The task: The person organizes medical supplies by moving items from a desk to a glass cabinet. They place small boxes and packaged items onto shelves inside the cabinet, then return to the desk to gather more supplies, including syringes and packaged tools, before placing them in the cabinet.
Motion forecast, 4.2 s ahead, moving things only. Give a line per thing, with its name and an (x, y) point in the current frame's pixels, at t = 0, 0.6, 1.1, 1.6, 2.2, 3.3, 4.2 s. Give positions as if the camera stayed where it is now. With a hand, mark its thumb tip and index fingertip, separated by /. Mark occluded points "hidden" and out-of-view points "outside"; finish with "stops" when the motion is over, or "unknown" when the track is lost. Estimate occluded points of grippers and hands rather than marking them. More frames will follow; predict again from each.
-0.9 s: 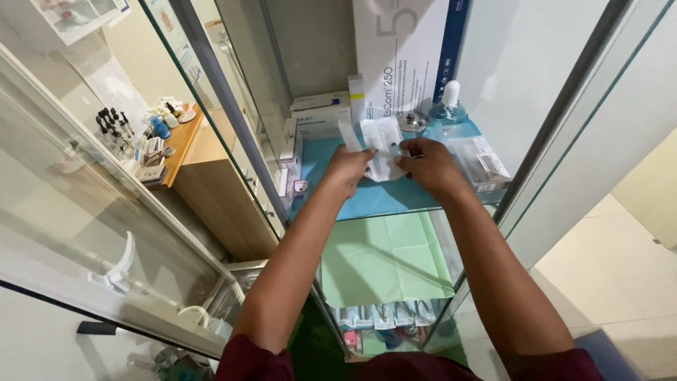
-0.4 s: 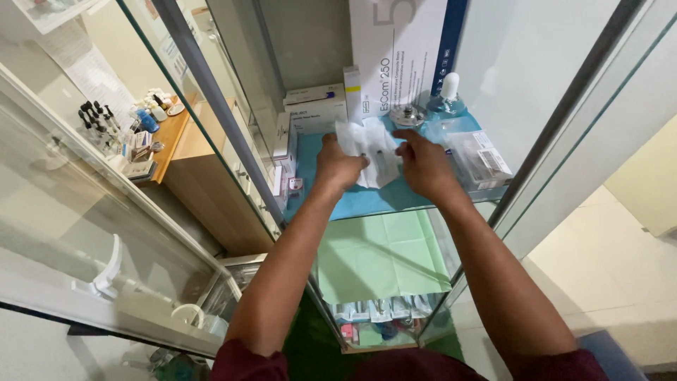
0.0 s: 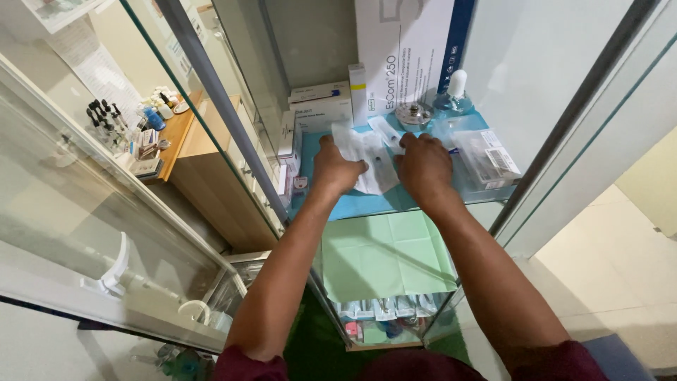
clear and white plastic pouch: (367, 161) (382, 150) (376, 143) (368, 129) (366, 133) (370, 141) (377, 127)
narrow packaged syringe: (388, 137) (420, 135) (397, 142) (384, 126) (382, 125) hidden hidden
left hand: (366, 163)/(335, 141) (376, 152)/(347, 122) (377, 139)/(348, 113) (373, 140)/(348, 122) (362, 144)/(344, 126) (356, 138)/(354, 123) (363, 138)/(368, 127)
right hand: (398, 160)/(404, 144) (431, 167)/(436, 155) (406, 172)/(402, 163) (385, 150)/(389, 141) (376, 175)/(374, 143) (383, 148)/(379, 118) (384, 172)/(374, 142)

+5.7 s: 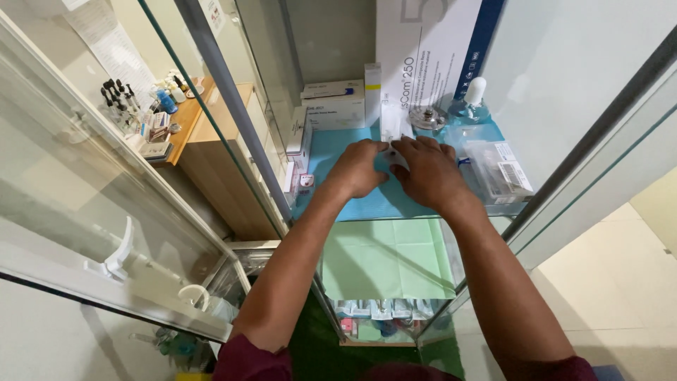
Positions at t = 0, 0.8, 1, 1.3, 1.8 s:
clear and white plastic pouch: (395, 132) (412, 144) stops
left hand: (384, 179)/(384, 146) (387, 200)/(386, 168) (418, 260)/(408, 205) (430, 355)/(418, 243) outside
right hand: (396, 170)/(395, 146) (419, 179)/(416, 152) (424, 244)/(418, 201) (458, 350)/(443, 296) outside

